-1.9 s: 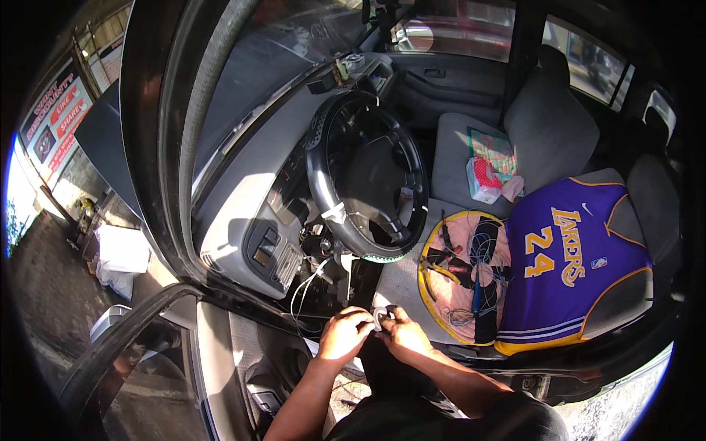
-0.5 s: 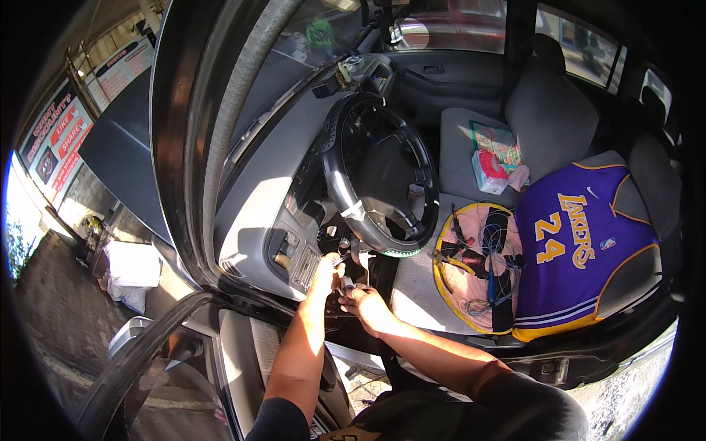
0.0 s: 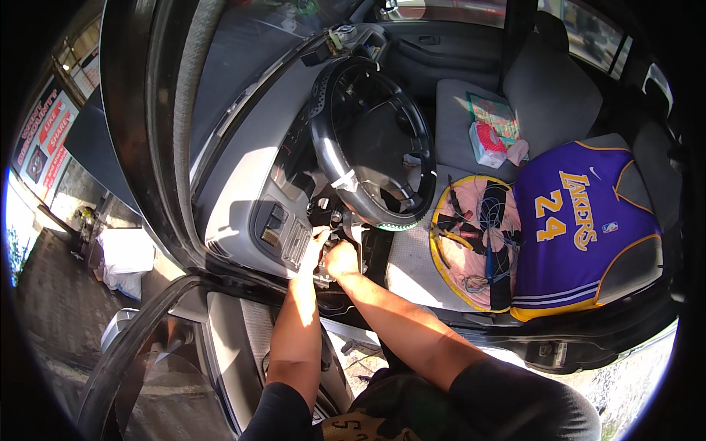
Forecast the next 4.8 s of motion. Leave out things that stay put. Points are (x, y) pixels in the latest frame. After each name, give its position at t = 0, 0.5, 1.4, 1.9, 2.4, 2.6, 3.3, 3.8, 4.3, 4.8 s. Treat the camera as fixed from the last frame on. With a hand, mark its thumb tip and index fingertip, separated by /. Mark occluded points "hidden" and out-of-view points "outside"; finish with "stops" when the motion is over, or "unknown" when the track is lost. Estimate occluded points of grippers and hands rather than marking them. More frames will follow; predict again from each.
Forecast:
left hand: (331, 230)/(331, 227) (338, 226)/(336, 223) (336, 225)/(332, 218) (340, 229)/(334, 221) (338, 230)/(327, 218) (338, 227)/(329, 215) (344, 233)/(338, 223) (347, 221)/(326, 211) (341, 225)/(337, 221) (343, 226)/(336, 230)
right hand: (334, 247)/(339, 249) (344, 239)/(348, 242) (350, 240)/(348, 244) (347, 243)/(349, 247) (347, 234)/(338, 235) (351, 233)/(344, 234) (355, 232)/(353, 219) (346, 235)/(347, 236) (343, 236)/(347, 234) (349, 244)/(351, 237)

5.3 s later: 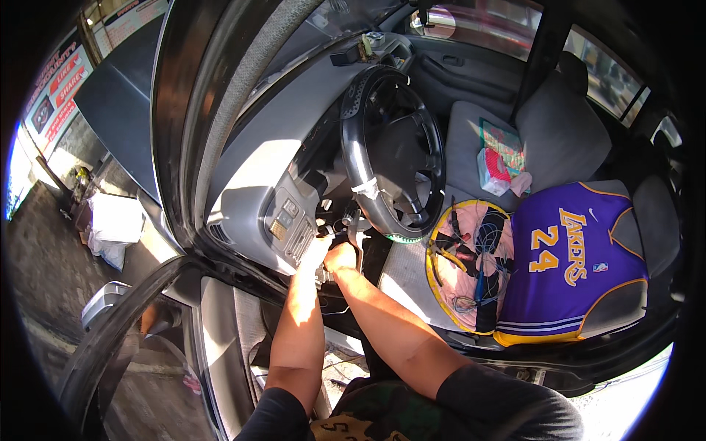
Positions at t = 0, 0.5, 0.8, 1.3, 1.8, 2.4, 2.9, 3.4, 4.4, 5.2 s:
left hand: (328, 237)/(324, 225) (329, 234)/(330, 231) (328, 240)/(329, 238) (329, 235)/(329, 232) (322, 235)/(322, 233) (319, 233)/(328, 236) (330, 238)/(327, 236) (319, 236)/(326, 237) (314, 244)/(317, 242) (322, 253)/(320, 245)
right hand: (326, 254)/(329, 258) (332, 246)/(336, 250) (335, 246)/(338, 237) (335, 248)/(335, 242) (321, 242)/(328, 242) (330, 245)/(335, 231) (326, 250)/(333, 247) (330, 249)/(335, 235) (325, 251)/(336, 246) (324, 255)/(331, 249)

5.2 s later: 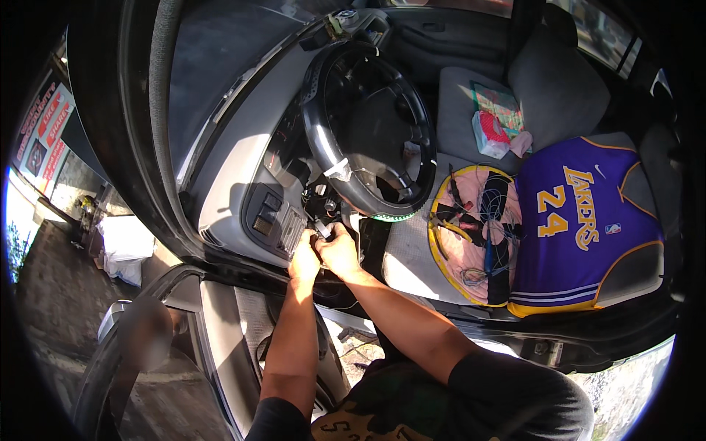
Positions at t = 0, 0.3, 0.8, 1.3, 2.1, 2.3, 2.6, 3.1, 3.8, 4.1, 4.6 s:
roll of black electrical tape: (323, 230) (328, 233) (319, 232) (327, 234) (323, 238) (323, 227) (323, 238) (322, 244) stops
left hand: (317, 239)/(315, 232) (320, 232)/(317, 222) (317, 239)/(314, 231) (319, 233)/(315, 222) (314, 234)/(310, 231) (316, 237)/(311, 230) (320, 237)/(314, 213) (313, 242)/(310, 240) stops
right hand: (320, 241)/(327, 234) (326, 234)/(329, 227) (315, 241)/(323, 230) (322, 244)/(329, 229) (320, 247)/(329, 233) (317, 246)/(329, 232) (321, 245)/(329, 230) (320, 253)/(327, 240) (320, 254)/(328, 241) (323, 246)/(331, 233) (327, 256)/(330, 245)

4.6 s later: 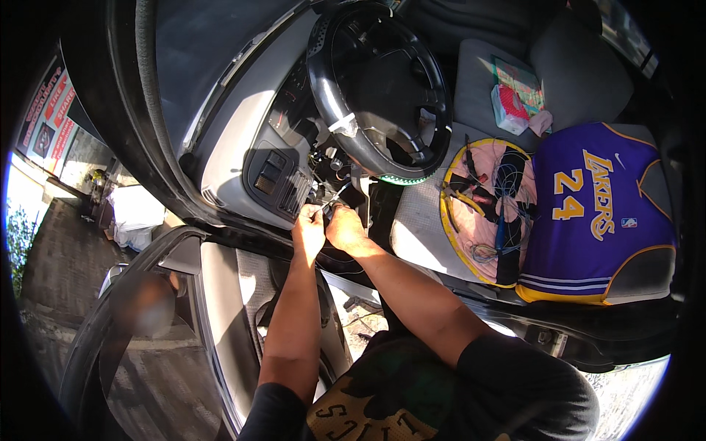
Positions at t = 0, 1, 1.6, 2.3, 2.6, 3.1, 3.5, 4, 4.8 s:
left hand: (322, 210)/(320, 208) (325, 202)/(319, 213) (318, 211)/(315, 218) (325, 204)/(323, 214) (306, 218)/(308, 218) (316, 214)/(316, 211) (308, 218)/(305, 217) (313, 219)/(314, 226) (315, 222)/(319, 229)
right hand: (332, 223)/(336, 212) (337, 223)/(344, 199) (332, 229)/(339, 205) (338, 224)/(344, 206) (320, 224)/(322, 215) (310, 218)/(315, 211) (315, 232)/(317, 218) (325, 234)/(327, 220) (328, 232)/(328, 220)

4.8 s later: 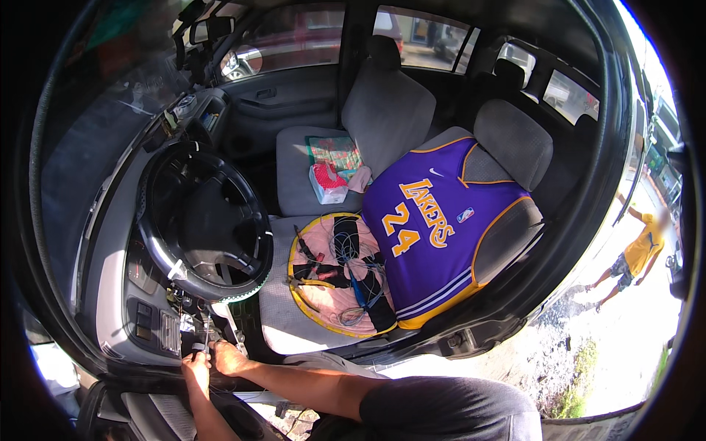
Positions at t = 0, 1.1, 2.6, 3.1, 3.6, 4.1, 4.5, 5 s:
left hand: (200, 353)/(206, 358) (200, 360)/(205, 363) (206, 363)/(210, 365) (204, 365)/(207, 367) (198, 358)/(206, 369) (209, 364)/(208, 367) (209, 352)/(218, 361) (211, 364)/(211, 365)
right hand: (214, 358)/(209, 347) (216, 362)/(215, 357) (221, 370)/(219, 357) (219, 373)/(216, 359) (219, 365)/(211, 350) (221, 369)/(214, 355) (227, 369)/(222, 350) (220, 371)/(216, 358)

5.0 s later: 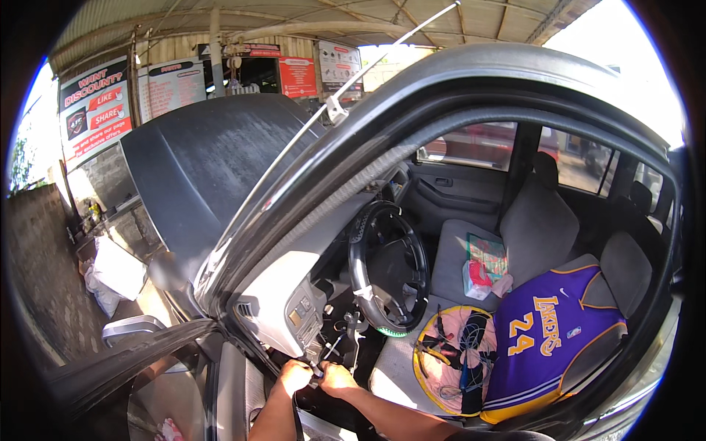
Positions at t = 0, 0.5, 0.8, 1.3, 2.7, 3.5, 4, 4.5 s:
roll of black electrical tape: (318, 377) (313, 372) (323, 371) (321, 373) (325, 377) (318, 374) (315, 372) (316, 426)
right hand: (317, 380)/(321, 369) (315, 378)/(320, 367) (322, 375)/(322, 362) (319, 374)/(323, 371) (325, 387)/(327, 376) (317, 372)/(317, 374) (313, 378)/(314, 381) (315, 432)/(315, 428)

